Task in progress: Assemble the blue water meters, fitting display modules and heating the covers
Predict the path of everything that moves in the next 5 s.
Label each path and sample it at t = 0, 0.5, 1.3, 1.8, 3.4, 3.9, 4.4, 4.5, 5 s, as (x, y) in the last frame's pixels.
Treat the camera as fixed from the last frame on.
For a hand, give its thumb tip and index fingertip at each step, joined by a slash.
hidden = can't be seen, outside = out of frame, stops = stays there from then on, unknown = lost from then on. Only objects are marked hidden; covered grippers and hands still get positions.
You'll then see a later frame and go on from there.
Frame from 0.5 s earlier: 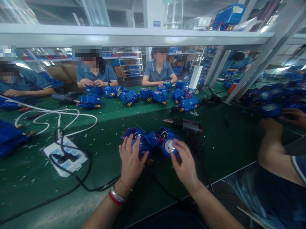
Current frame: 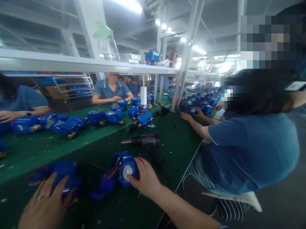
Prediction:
blue water meter: (64, 188) (47, 185) stops
blue water meter: (123, 169) (118, 169) (122, 181) (121, 183) hidden hidden hidden (121, 184) (121, 184)
gray and black heat gun: (148, 141) (148, 141) (148, 141) (173, 133) (162, 203) (164, 199) (164, 206) (168, 206) (173, 204)
right hand: (129, 177)/(135, 158) (126, 172)/(127, 154) (148, 152)/(149, 154) (167, 156)/(163, 149) outside/(168, 224) outside/(168, 217) outside outside outside/(166, 227)

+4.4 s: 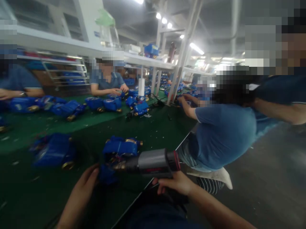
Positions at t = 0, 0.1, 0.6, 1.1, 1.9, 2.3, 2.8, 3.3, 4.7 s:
gray and black heat gun: (154, 163) (157, 164) (160, 164) (156, 161) (153, 162) (164, 161) (162, 160) (160, 158) (162, 157)
right hand: (160, 183)/(156, 180) (160, 182)/(157, 182) (157, 179)/(154, 177) (155, 177)/(152, 176) (156, 179)/(153, 178) (162, 178)/(159, 175) (160, 175)/(157, 174) (159, 173)/(156, 170) (162, 171)/(158, 169)

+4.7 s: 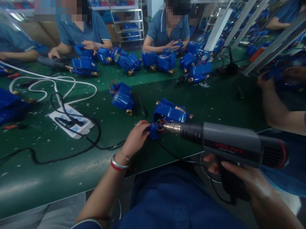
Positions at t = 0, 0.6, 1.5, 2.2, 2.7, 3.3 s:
gray and black heat gun: (230, 146) (219, 141) (231, 115) (215, 106) (213, 106) (213, 104)
left hand: (148, 132)/(153, 127) (148, 133)/(151, 123) (150, 132)/(152, 123) (152, 130)/(153, 127) (151, 127)/(153, 130) (154, 129)/(155, 130)
right hand: (221, 161)/(213, 154) (214, 157)/(206, 152) (229, 124)/(219, 123) (216, 110)/(207, 111) (209, 114)/(215, 122) (162, 131)/(159, 126)

